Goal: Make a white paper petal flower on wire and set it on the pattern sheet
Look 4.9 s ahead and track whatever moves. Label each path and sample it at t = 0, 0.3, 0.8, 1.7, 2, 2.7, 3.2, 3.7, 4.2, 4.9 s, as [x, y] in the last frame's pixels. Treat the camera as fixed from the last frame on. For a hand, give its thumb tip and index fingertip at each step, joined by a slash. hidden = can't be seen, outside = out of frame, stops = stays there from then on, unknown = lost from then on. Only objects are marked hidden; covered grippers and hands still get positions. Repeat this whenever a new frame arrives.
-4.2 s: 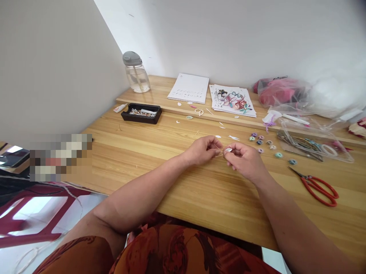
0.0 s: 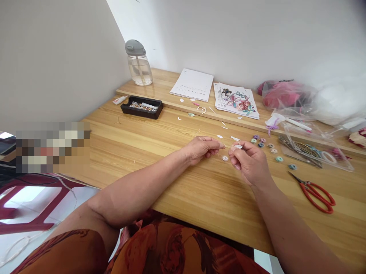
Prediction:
white paper petal flower on wire: [237, 147] [235, 148] [233, 150] [236, 148] [235, 148] [231, 155] [227, 151] [231, 152] [228, 151] [227, 152]
left hand: [227, 146]/[220, 149] [224, 145]/[222, 149] [227, 149]/[221, 151] [229, 140]/[227, 140] [233, 153]/[231, 145] [224, 151]/[229, 153] [224, 149]/[221, 150] [223, 150]/[226, 151] [224, 151]/[221, 152] [221, 151]/[218, 152]
right hand: [231, 150]/[233, 150] [229, 149]/[231, 150] [227, 150]/[229, 152] [230, 150]/[232, 152] [230, 149]/[231, 151] [228, 152]/[230, 154] [226, 154]/[225, 146] [229, 150]/[232, 153] [224, 154]/[225, 151] [224, 155]/[226, 147]

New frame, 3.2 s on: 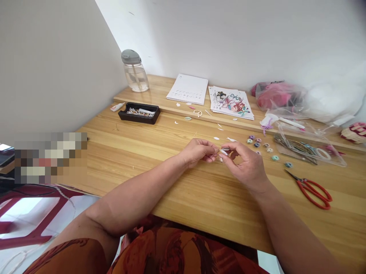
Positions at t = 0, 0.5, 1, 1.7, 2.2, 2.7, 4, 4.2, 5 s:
right hand: [222, 156]/[221, 148] [225, 151]/[229, 154] [221, 156]/[222, 152] [221, 157]/[222, 149] [224, 152]/[227, 156] [223, 154]/[224, 153] [222, 156]/[226, 144] [223, 155]/[223, 155] [223, 153]/[225, 157]

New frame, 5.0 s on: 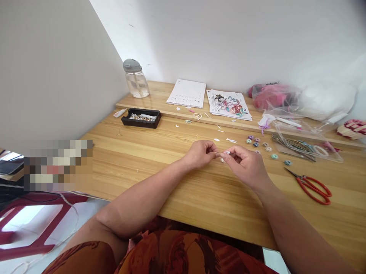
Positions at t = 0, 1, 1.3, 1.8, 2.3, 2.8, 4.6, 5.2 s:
white paper petal flower on wire: [226, 153] [211, 131] [205, 131] [207, 132] [210, 133] [213, 134] [210, 133] [221, 146]
red-handled scissors: [310, 186] [305, 181] [305, 181] [306, 183] [281, 185] [226, 177] hidden [324, 190]
left hand: [219, 154]/[217, 157] [212, 139]/[211, 139] [211, 138]/[209, 138] [213, 139]/[210, 139] [215, 141]/[211, 141] [219, 142]/[211, 143] [216, 139]/[210, 141] [225, 154]/[217, 153]
right hand: [223, 153]/[225, 157] [306, 188]/[306, 190] [312, 188]/[310, 190] [312, 189]/[315, 191] [278, 187]/[274, 187] [232, 158]/[215, 176] unknown

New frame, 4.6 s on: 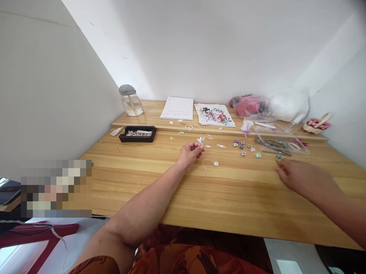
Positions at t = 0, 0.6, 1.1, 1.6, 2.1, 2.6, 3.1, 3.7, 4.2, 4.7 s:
white paper petal flower on wire: [201, 141] [211, 151] [216, 157] [216, 158] [216, 159] [216, 158] [209, 149] [210, 149] [215, 150] [213, 150]
white thread bobbin: [216, 164] [217, 163] [228, 165] [236, 165] [233, 162] [240, 164] [249, 163] [249, 163] [249, 163] hidden
blue thread bobbin: [279, 156] [279, 156] [279, 156] [279, 156] [279, 156] [279, 156] hidden hidden [250, 155] [250, 153]
left hand: [206, 145]/[202, 148] [215, 157]/[209, 158] [214, 162]/[211, 162] [212, 163]/[211, 164] [212, 164]/[212, 164] [212, 163]/[211, 164] [208, 155]/[206, 156] [208, 155]/[206, 156] [213, 153]/[211, 153] [213, 151]/[212, 153]

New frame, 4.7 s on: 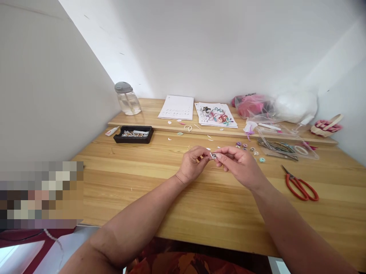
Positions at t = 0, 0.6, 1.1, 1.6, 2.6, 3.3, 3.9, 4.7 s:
white paper petal flower on wire: [213, 155] [217, 160] [218, 164] [215, 159] [215, 156] [214, 157] [216, 158] [218, 165]
left hand: [213, 156]/[212, 158] [219, 161]/[214, 161] [217, 161]/[216, 165] [216, 161]/[214, 161] [216, 160]/[211, 160] [215, 160]/[211, 160] [217, 161]/[213, 161] [219, 165]/[216, 166]
right hand: [216, 155]/[214, 154] [221, 159]/[218, 159] [220, 159]/[220, 162] [223, 160]/[220, 159] [223, 161]/[218, 159] [222, 163]/[218, 162] [219, 162]/[220, 164] [220, 162]/[217, 161]

